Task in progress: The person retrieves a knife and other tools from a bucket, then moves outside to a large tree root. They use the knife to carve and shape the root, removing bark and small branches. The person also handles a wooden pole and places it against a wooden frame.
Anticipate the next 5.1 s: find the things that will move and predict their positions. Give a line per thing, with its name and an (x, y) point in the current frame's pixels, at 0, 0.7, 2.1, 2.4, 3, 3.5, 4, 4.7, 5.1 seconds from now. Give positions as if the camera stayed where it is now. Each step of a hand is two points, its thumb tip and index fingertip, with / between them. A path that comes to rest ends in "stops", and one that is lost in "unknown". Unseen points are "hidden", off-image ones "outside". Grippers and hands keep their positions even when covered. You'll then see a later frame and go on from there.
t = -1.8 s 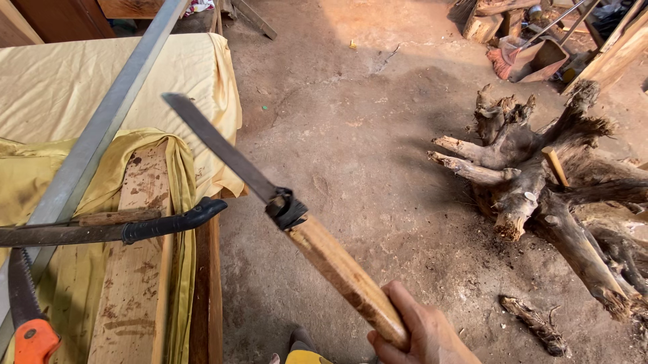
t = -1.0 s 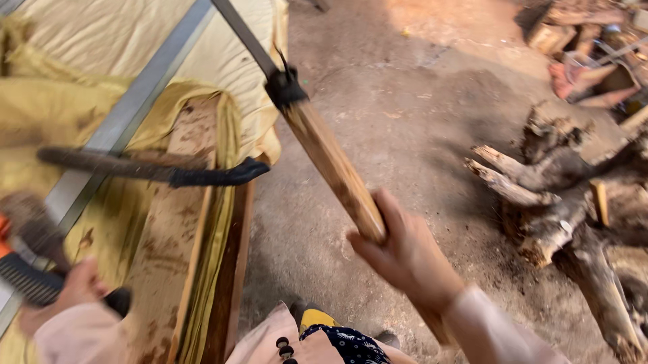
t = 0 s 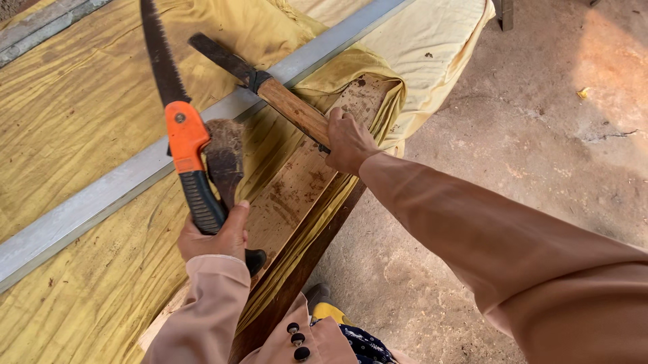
wooden-handled knife: (283, 101) (473, 245) outside outside outside hidden outside hidden outside
black-handled machete: (362, 167) (467, 252) outside outside outside hidden outside hidden outside
orange and black pruning saw: (185, 136) (279, 136) outside outside outside outside outside outside outside
worn brown brush: (225, 160) (303, 170) outside outside outside outside outside outside outside
left hand: (242, 203)/(231, 211) (301, 220)/(286, 224) outside outside outside outside outside outside outside
right hand: (331, 159)/(338, 125) (440, 305)/(461, 264) outside outside outside unknown

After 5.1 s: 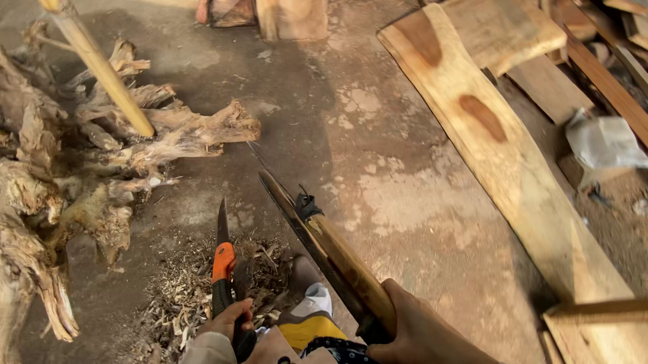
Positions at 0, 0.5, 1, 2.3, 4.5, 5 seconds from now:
wooden-handled knife: (334, 245) (289, 128) (250, 93) (206, 188) (223, 196) (223, 196)
black-handled machete: (326, 265) (286, 120) (253, 64) (200, 173) hidden hidden
orange and black pruning saw: (223, 262) (199, 219) (242, 222) (191, 235) hidden hidden
worn brown brush: (243, 275) (223, 204) (257, 190) (205, 214) hidden hidden
bamboo pole: (99, 69) (99, 69) (99, 69) hidden outside outside
left hand: (251, 291)/(247, 302) (243, 208)/(248, 219) (279, 192)/(283, 201) (218, 210)/(218, 219) outside outside
right hand: (364, 343)/(374, 300) (345, 175)/(337, 166) (295, 117)/(286, 114) (233, 198)/(221, 183) outside outside

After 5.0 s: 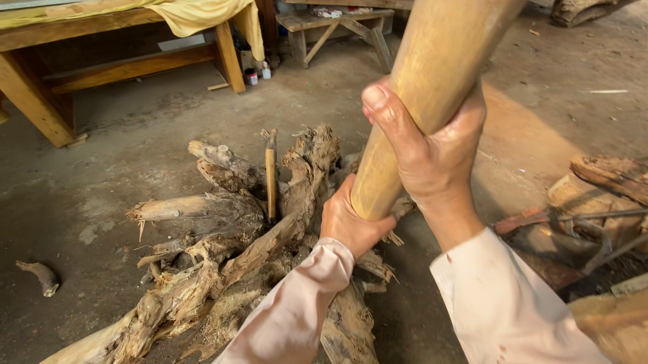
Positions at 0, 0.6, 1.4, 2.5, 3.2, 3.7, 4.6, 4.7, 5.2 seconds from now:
bamboo pole: (425, 91) (381, 71) hidden hidden hidden hidden hidden hidden hidden
left hand: (396, 214)/(375, 186) (354, 234)/(339, 195) outside outside outside unknown
right hand: (372, 93)/(395, 81) (305, 102)/(334, 90) unknown

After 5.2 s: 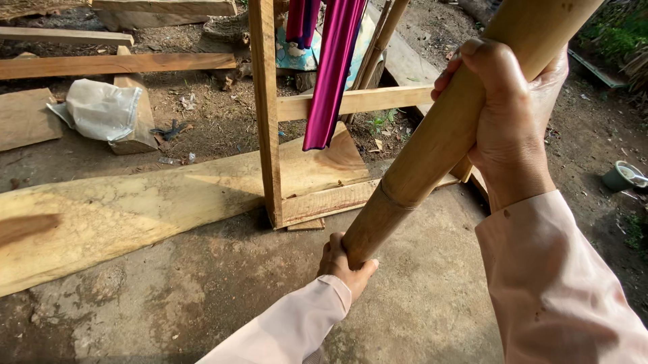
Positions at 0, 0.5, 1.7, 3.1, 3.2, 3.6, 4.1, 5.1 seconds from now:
bamboo pole: (435, 147) (443, 69) (448, 8) (424, 35) (416, 43) (416, 43) (416, 43) hidden
left hand: (376, 262)/(348, 236) (393, 182)/(380, 140) (414, 140)/(392, 91) (403, 128)/(391, 101) (394, 118)/(389, 101) (305, 120)/(310, 118) (213, 244)/(210, 235) unknown
right hand: (478, 47)/(503, 24) (436, 37)/(467, 18) (433, 3)/outside outside (423, 14)/(449, 11) (298, 124)/(268, 136) (255, 178)/(231, 231) unknown

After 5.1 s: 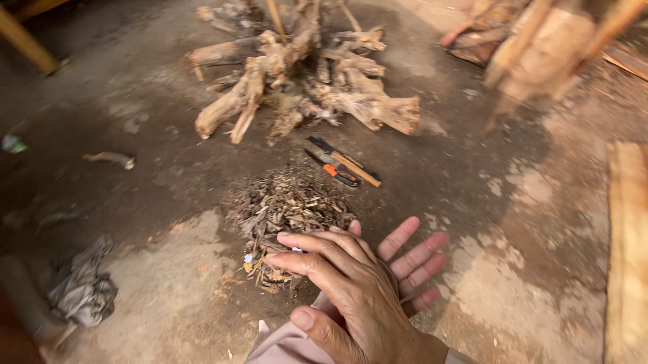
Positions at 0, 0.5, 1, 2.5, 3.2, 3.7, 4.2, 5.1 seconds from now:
left hand: (346, 228)/(411, 220) (300, 185)/(352, 155) (330, 157)/(367, 123) (189, 142)/(240, 103) (181, 112)/(233, 85) (307, 141)/(292, 139) (352, 180)/(337, 171) (320, 132)/(312, 141)
right hand: (294, 315)/(276, 253) (298, 263)/(262, 236) (389, 209)/(334, 199) (282, 179)/(246, 146) (274, 173)/(265, 125) (314, 193)/(291, 169) (357, 199)/(339, 192) (348, 193)/(339, 191)

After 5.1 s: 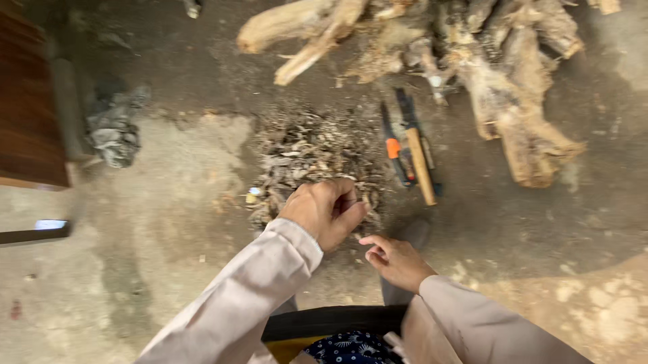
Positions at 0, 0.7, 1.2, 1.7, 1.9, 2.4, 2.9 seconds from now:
orange and black pruning saw: (393, 148) (393, 148) (393, 148) (393, 148) (393, 148) (396, 153) (406, 146)
left hand: (363, 210)/(343, 214) (435, 246)/(429, 247) (394, 258)/(385, 261) (413, 184)/(411, 181) (420, 172)/(416, 167) (398, 146)/(398, 141) (296, 88)/(297, 83)
right hand: (369, 257)/(362, 242) (458, 253)/(453, 242) (423, 209)/(427, 211) (396, 190)/(400, 179) (393, 187)/(400, 175) (395, 188)/(407, 176) (408, 171)/(414, 173)

